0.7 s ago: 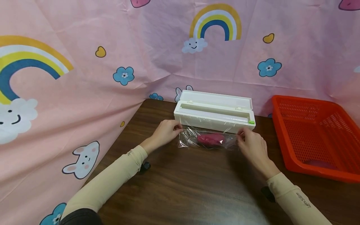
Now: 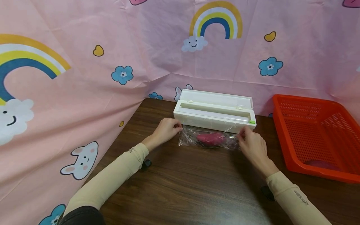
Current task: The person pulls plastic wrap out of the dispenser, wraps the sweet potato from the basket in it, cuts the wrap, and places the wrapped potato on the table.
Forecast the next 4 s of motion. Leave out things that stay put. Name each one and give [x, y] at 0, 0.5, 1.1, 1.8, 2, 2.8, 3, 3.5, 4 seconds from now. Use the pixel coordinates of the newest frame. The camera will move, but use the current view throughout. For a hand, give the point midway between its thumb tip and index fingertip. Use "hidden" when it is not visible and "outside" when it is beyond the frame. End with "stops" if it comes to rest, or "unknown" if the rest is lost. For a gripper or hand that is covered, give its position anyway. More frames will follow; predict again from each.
left hand: [176, 129] [177, 131] [177, 131] [176, 131] [174, 129] [186, 142] [190, 140] [196, 139] [197, 136]
right hand: [233, 135] [231, 136] [224, 136] [206, 142] [206, 141] [204, 139] stops

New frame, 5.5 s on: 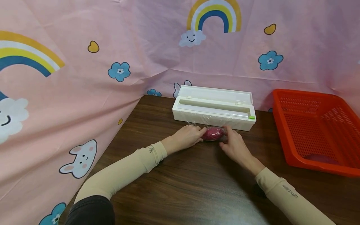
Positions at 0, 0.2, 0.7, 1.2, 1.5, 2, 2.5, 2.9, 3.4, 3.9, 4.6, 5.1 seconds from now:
green cutter slider: [253, 117] [253, 117] [253, 117] [253, 117] [253, 117] [253, 117] [253, 117] [252, 117] [252, 117] [250, 117] [247, 116] [242, 115]
left hand: [198, 135] [199, 135] [200, 135] [200, 135] [199, 134] [197, 134] [185, 115] [175, 107] stops
right hand: [216, 135] [213, 135] [213, 136] [213, 136] [212, 134] [214, 134] [222, 130] [245, 123] [248, 118] [245, 116] [242, 117] [237, 117]

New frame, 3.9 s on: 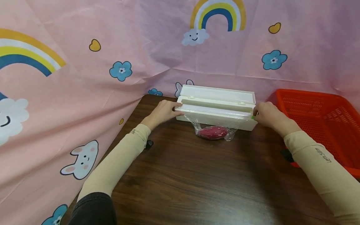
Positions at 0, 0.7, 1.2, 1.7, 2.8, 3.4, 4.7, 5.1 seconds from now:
green cutter slider: [254, 117] [251, 116] [246, 116] [241, 115] [237, 115] [234, 114] [210, 111] [198, 110]
right hand: [249, 117] [246, 117] [241, 117] [236, 116] [232, 115] [228, 115] [205, 113] [195, 112]

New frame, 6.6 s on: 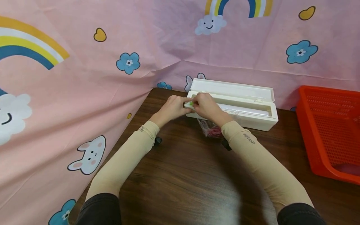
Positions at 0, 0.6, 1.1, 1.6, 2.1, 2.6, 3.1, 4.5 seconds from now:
magenta sweet potato: [215, 132] [215, 132] [215, 132] [227, 136] [226, 135] [228, 148] [232, 153] [240, 151]
clear plastic wrap sheet: [210, 128] [210, 128] [210, 128] [214, 129] [214, 128] [214, 133] [216, 136] [222, 135]
left hand: [188, 105] [186, 105] [187, 105] [188, 105] [187, 104] [189, 111] [202, 117] [214, 151]
right hand: [188, 105] [184, 104] [191, 109] [221, 131] [218, 130] [216, 140] [215, 140] [218, 138]

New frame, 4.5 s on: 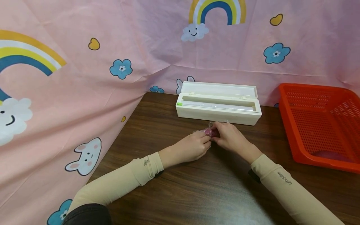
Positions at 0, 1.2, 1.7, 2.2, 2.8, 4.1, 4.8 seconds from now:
magenta sweet potato: [211, 133] [213, 134] [214, 136] [213, 136] [213, 136] [225, 137] [267, 138]
clear plastic wrap sheet: [210, 131] [214, 133] [217, 136] [214, 136] [214, 136] [224, 136] [267, 138]
left hand: [204, 147] [204, 136] [203, 136] [203, 136] [204, 137] [200, 133] [203, 137]
right hand: [207, 134] [219, 127] [222, 133] [212, 136] [208, 134] [221, 138] [261, 142]

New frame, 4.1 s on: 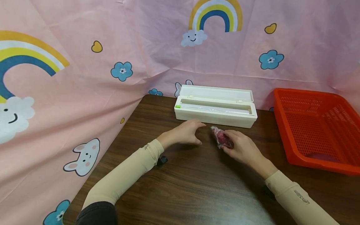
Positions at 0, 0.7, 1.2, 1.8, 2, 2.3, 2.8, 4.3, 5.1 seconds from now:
magenta sweet potato: [222, 138] [263, 140] [261, 140] hidden hidden hidden hidden hidden [253, 144]
clear plastic wrap sheet: [221, 137] [262, 140] [260, 140] hidden hidden hidden hidden hidden [252, 144]
left hand: [198, 134] [201, 139] [201, 140] [201, 130] [199, 124] [193, 113] [187, 106] [190, 107] [178, 104]
right hand: [218, 140] [257, 144] [255, 144] [244, 133] [239, 127] [231, 115] [226, 108] [229, 105] [233, 110]

